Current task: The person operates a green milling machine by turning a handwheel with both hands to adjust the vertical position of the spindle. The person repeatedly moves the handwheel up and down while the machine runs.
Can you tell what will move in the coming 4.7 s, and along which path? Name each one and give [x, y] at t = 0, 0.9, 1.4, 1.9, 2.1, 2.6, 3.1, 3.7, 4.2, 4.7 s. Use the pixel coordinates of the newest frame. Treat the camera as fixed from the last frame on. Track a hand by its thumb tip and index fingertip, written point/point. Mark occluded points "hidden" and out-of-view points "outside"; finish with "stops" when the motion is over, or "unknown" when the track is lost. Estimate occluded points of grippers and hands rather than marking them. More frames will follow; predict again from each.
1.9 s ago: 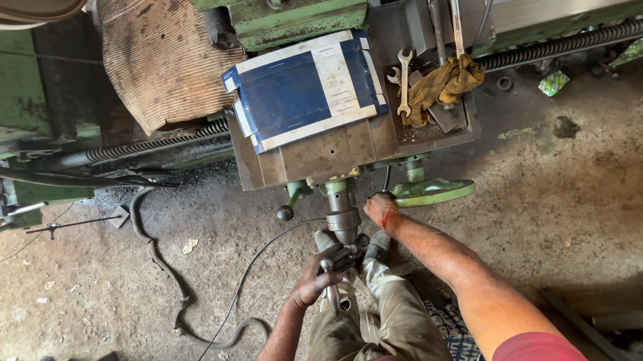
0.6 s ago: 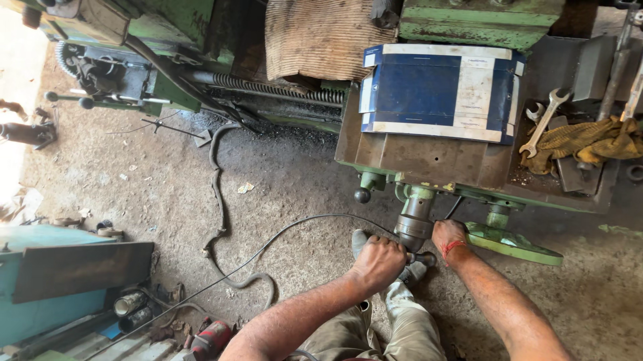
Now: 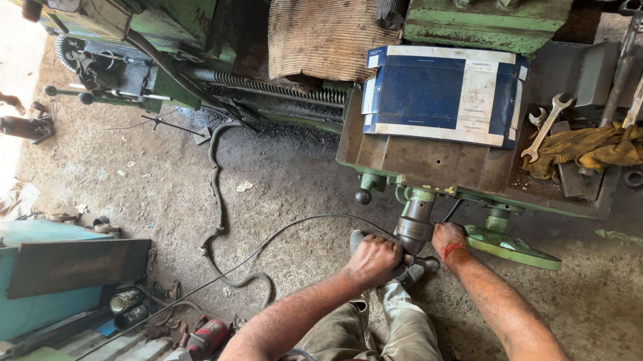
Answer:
left hand: [403, 266]/[390, 255] [402, 272]/[391, 254] [405, 269]/[392, 253] [406, 268]/[395, 252] [403, 263]/[396, 251] [405, 258]/[398, 250] [407, 257]/[404, 245] [412, 254]/[408, 243] [408, 259]/[386, 229] [432, 261]/[399, 238]
right hand: [437, 230]/[438, 234] [437, 232]/[439, 236] [437, 232]/[440, 236] [436, 233]/[438, 236] [437, 233]/[440, 237] [438, 235]/[440, 237] [438, 235]/[441, 237] [437, 233]/[439, 234] [440, 243]/[436, 234] [437, 243]/[438, 238]

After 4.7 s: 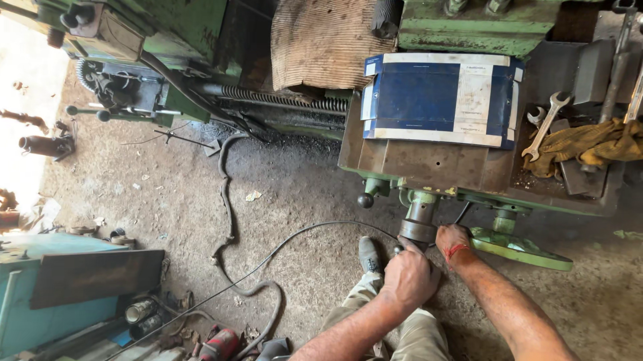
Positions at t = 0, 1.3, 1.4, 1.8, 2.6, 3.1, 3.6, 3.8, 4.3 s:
steel ball crank handle: [410, 256] [411, 267] [411, 266] [416, 265] stops
left hand: [438, 264]/[403, 242] [417, 267]/[403, 256] [417, 267]/[403, 256] [414, 265]/[405, 256] [411, 262]/[410, 247] [406, 262]/[407, 246] [403, 258]/[415, 246] [400, 258]/[416, 248] [398, 257]/[421, 247]

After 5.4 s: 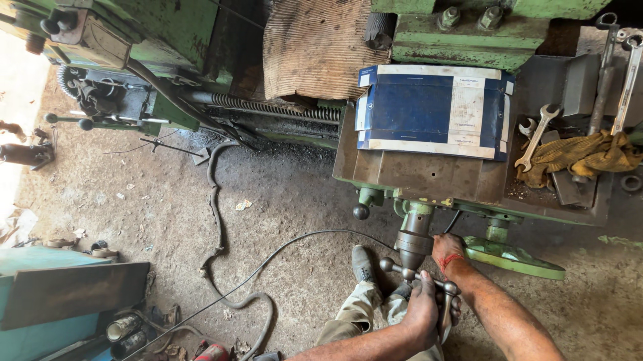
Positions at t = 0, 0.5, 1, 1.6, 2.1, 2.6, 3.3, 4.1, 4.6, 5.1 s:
steel ball crank handle: [411, 275] [410, 274] [410, 275] [410, 273] [424, 273] [430, 278] [424, 282] [397, 276] [412, 280] [413, 277]
green handwheel: [502, 258] [502, 257] [502, 259] [501, 256] [502, 250] [509, 260] [512, 259] [483, 234] [499, 259] [497, 258]
left hand: [424, 271]/[453, 291] [421, 270]/[451, 293] [418, 272]/[446, 295] [451, 301]/[436, 311] [449, 295]/[397, 257] [442, 296]/[412, 279] [439, 299]/[421, 277] [407, 291]/[403, 276] [407, 297]/[412, 276] [394, 287]/[398, 272]
right hand: [437, 245]/[437, 246] [437, 245]/[438, 246] [436, 246]/[437, 246] [435, 244]/[437, 247] [464, 253]/[474, 231] [478, 254]/[489, 243] [475, 253]/[485, 247] [449, 234]/[464, 228] [466, 255]/[478, 251] [464, 253]/[470, 246]

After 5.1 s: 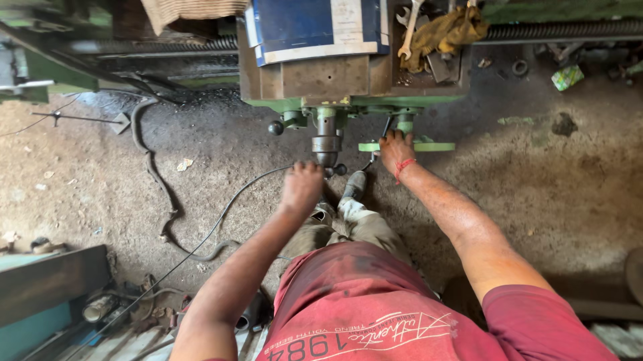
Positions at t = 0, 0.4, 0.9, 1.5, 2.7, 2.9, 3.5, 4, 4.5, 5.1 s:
left hand: [311, 184]/[313, 170] [319, 181]/[320, 169] [329, 182]/[321, 174] [342, 185]/[322, 174] [343, 187]/[324, 174] [342, 187]/[324, 173] [342, 186]/[325, 172] [342, 187]/[328, 169] [341, 185]/[328, 167] [352, 176]/[317, 166]
right hand: [380, 150]/[385, 143] [376, 155]/[370, 150] stops

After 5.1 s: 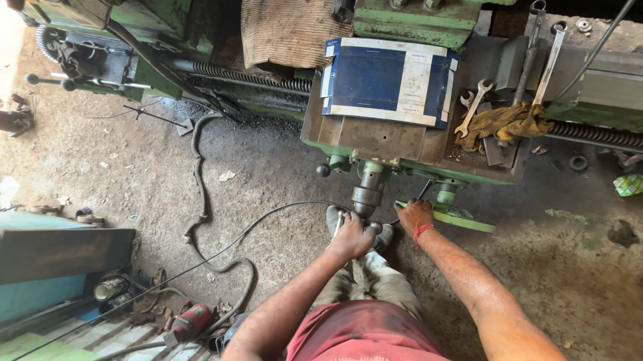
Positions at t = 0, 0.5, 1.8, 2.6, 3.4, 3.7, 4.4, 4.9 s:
left hand: [381, 228]/[348, 210] [384, 224]/[359, 221] [369, 222]/[356, 221] [366, 223]/[359, 219] [360, 223]/[364, 220] [359, 221]/[367, 222] [369, 221]/[358, 214] [377, 222]/[357, 221]

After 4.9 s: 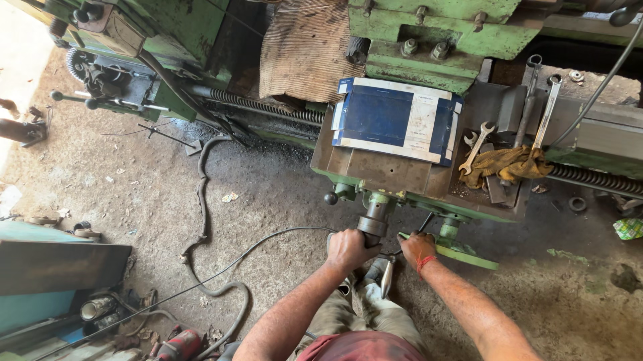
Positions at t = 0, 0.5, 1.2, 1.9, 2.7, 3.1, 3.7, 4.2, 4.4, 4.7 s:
left hand: [380, 249]/[361, 247] [381, 250]/[359, 247] [381, 253]/[361, 248] [383, 253]/[360, 251] [380, 246]/[364, 247] [379, 245]/[366, 246] [405, 286]/[357, 242] [395, 287]/[357, 243] [390, 286]/[356, 243] [386, 285]/[353, 241]
right hand: [408, 243]/[400, 235] [401, 241]/[404, 240] [404, 243]/[404, 240] [401, 245]/[408, 245] [401, 244]/[409, 247] [400, 244]/[410, 248] [399, 242]/[407, 245] [400, 243]/[409, 244] [401, 244]/[408, 243] [404, 243]/[404, 240]

